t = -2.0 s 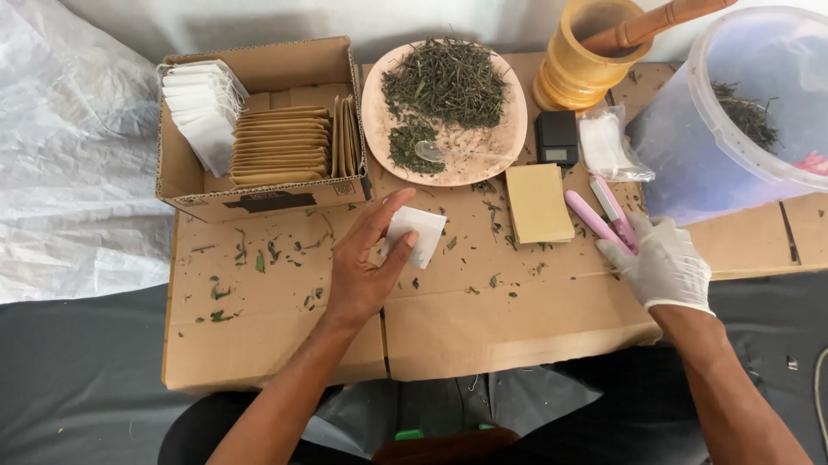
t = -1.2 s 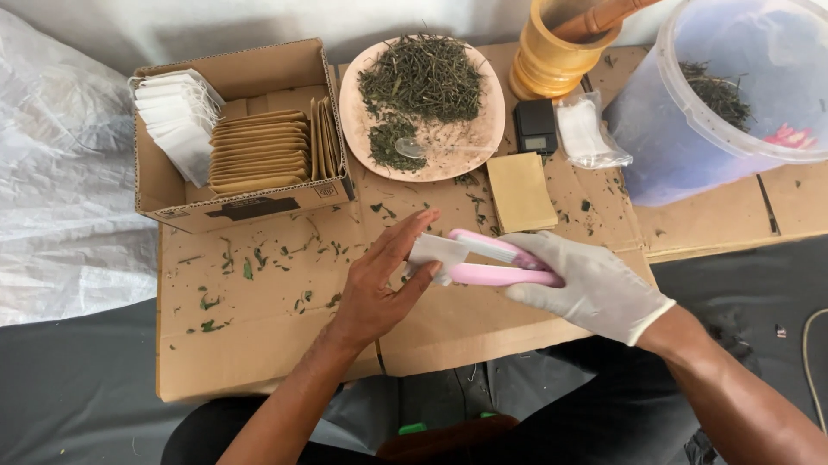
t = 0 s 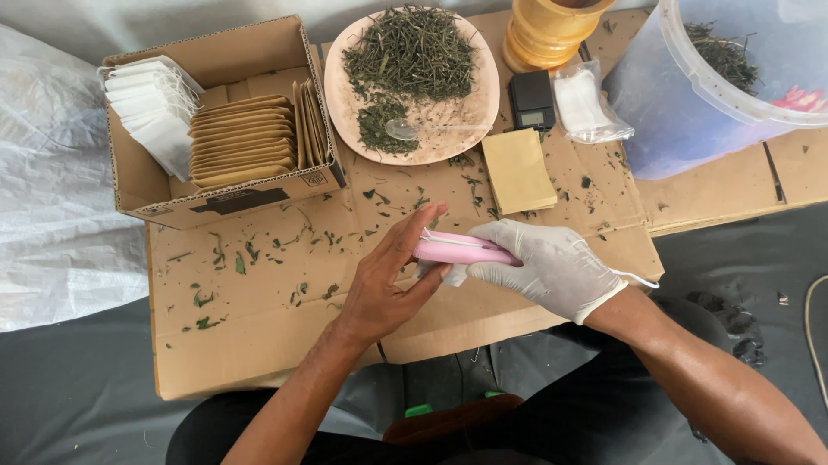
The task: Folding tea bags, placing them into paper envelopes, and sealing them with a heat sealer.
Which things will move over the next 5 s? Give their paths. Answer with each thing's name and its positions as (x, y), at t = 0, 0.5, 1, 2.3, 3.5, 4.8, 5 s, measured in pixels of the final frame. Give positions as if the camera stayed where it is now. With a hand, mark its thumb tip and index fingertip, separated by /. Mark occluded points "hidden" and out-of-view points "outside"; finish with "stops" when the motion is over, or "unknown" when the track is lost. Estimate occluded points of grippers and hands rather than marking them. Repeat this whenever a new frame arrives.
white tea bag: (448, 273) hidden hidden hidden (419, 202) (423, 198) (422, 195)
pink heat sealer: (470, 251) (468, 255) (466, 264) (443, 230) (441, 182) (450, 177) (451, 176)
left hand: (446, 267)/(433, 204) (450, 273)/(434, 206) (449, 285)/(450, 243) (426, 247)/(432, 213) (425, 197)/(422, 178) (427, 208)/(426, 187) (434, 208)/(432, 190)
right hand: (473, 272)/(472, 237) (476, 273)/(471, 240) (479, 279)/(471, 242) (449, 246)/(442, 217) (429, 205)/(431, 167) (437, 198)/(443, 169) (437, 199)/(444, 168)

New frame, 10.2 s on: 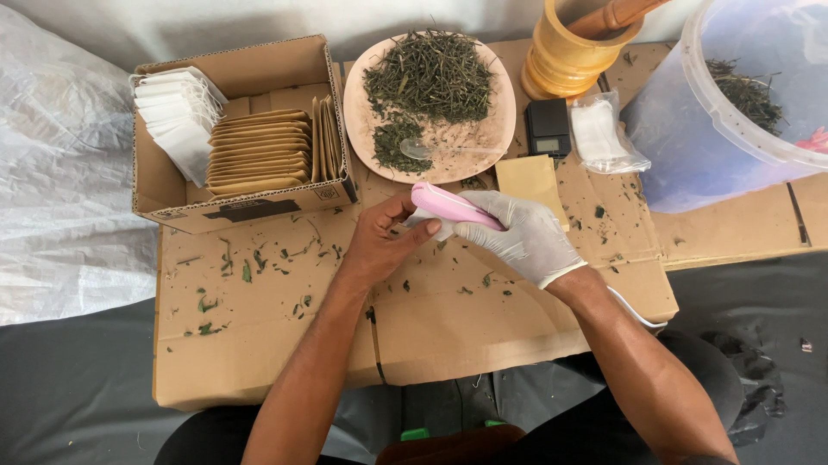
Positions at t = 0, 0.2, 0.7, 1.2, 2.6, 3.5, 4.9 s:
white tea bag: (437, 229) (438, 229) (438, 231) (440, 234) (432, 209) (432, 209) (450, 232)
pink heat sealer: (458, 207) (460, 207) (456, 210) (459, 213) (604, 196) (603, 217) (603, 217)
brown paper envelope: (529, 182) (529, 182) (529, 182) (529, 182) (529, 182) (529, 182) (461, 211)
left hand: (438, 224)/(439, 202) (439, 228)/(438, 205) (433, 222)/(438, 217) (433, 223)/(438, 224) (426, 208)/(432, 210) (425, 209)/(431, 212) (438, 238)/(445, 231)
right hand: (444, 231)/(449, 196) (446, 230)/(452, 195) (440, 232)/(447, 195) (445, 236)/(451, 197) (586, 220)/(611, 182) (534, 250)/(532, 207) (474, 199)/(474, 183)

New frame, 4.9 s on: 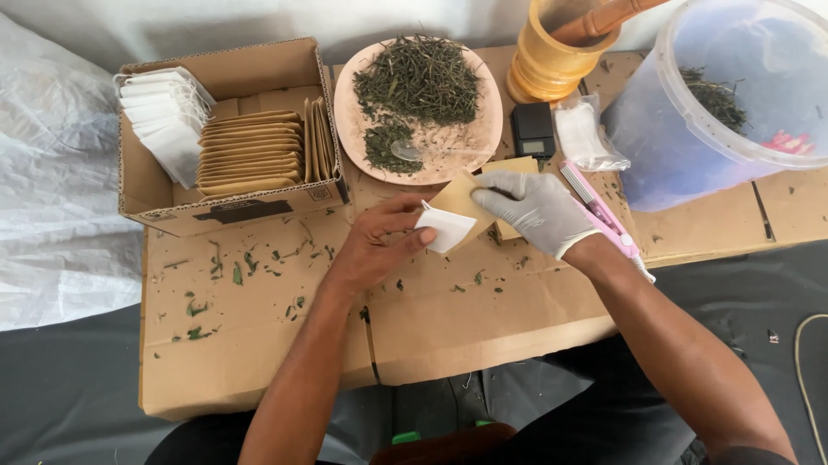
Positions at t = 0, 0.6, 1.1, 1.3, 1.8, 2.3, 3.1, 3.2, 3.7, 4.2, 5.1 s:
white tea bag: (445, 229) (444, 230) (438, 231) (434, 230) (441, 209) (476, 183) (455, 254) (456, 256) (461, 263) (460, 274) hidden
brown paper envelope: (462, 203) (441, 254) (434, 255) (433, 253) (428, 232) (432, 209) (425, 221) (424, 219) (429, 240) (432, 239) (447, 246)
left hand: (433, 235)/(440, 228) (439, 233)/(448, 227) (436, 228)/(443, 220) (433, 223)/(440, 214) (422, 212)/(430, 204) (412, 210)/(417, 195) (429, 216)/(410, 228) (425, 213)/(409, 230) (415, 224)/(406, 241) (426, 230)/(414, 242) (441, 267)/(473, 192)
right hand: (467, 196)/(465, 181) (440, 224)/(410, 179) (441, 216)/(422, 180) (442, 211)/(424, 182) (459, 200)/(451, 201) (463, 211)/(471, 187) (430, 234)/(442, 231) (428, 240)/(441, 232) (424, 241)/(438, 253) (437, 249)/(443, 240) (460, 244)/(469, 237)

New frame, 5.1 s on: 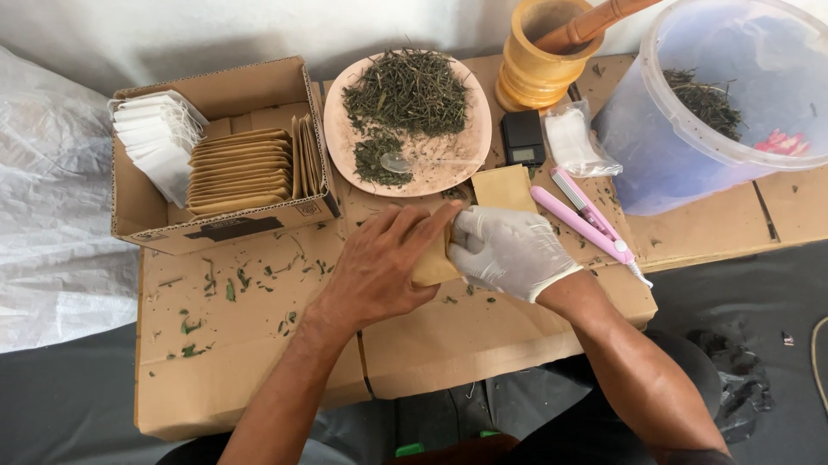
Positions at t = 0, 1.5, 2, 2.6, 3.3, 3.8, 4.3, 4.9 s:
white tea bag: hidden hidden (465, 221) (456, 214) (434, 215) (420, 214) (419, 219) (420, 234)
brown paper envelope: (433, 258) (439, 262) (430, 251) (434, 251) (421, 241) (414, 238) stops
left hand: (429, 280)/(456, 204) (450, 285)/(454, 215) (454, 271)/(430, 203) (466, 279)/(430, 200) (456, 262)/(410, 188) (447, 253)/(402, 189) (439, 246)/(400, 192) (434, 242)/(411, 203)
right hand: (448, 256)/(457, 248) (437, 262)/(447, 249) (476, 217)/(472, 196) (461, 210)/(458, 192) (446, 219)/(433, 211) (434, 228)/(419, 220) (422, 230)/(419, 208) (427, 259)/(411, 242)

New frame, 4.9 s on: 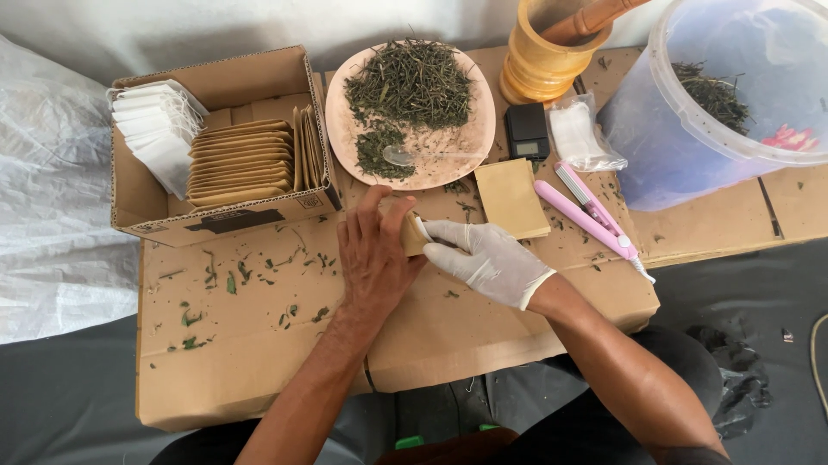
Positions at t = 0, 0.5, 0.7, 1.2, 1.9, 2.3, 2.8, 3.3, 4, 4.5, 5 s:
brown paper envelope: (413, 235) (423, 236) (428, 229) (425, 213) (422, 225) (424, 229) (431, 227) (440, 232) (422, 214) (414, 206) (424, 214)
left hand: (436, 236)/(412, 196) (440, 238)/(429, 207) (446, 242)/(430, 205) (377, 217)/(402, 209) (366, 211)/(398, 196) (369, 217)/(404, 199) (378, 220)/(406, 193) (397, 229)/(416, 199) (406, 229)/(406, 199) (400, 223)/(390, 200) (415, 229)/(402, 207)
right hand: (429, 254)/(413, 236) (415, 267)/(411, 248) (415, 249)/(407, 232) (461, 233)/(446, 214) (431, 260)/(408, 224) (440, 263)/(421, 235) (446, 261)/(427, 232) (449, 264)/(429, 234) (458, 235)/(445, 203) (461, 205)/(478, 171) (457, 207)/(466, 205)

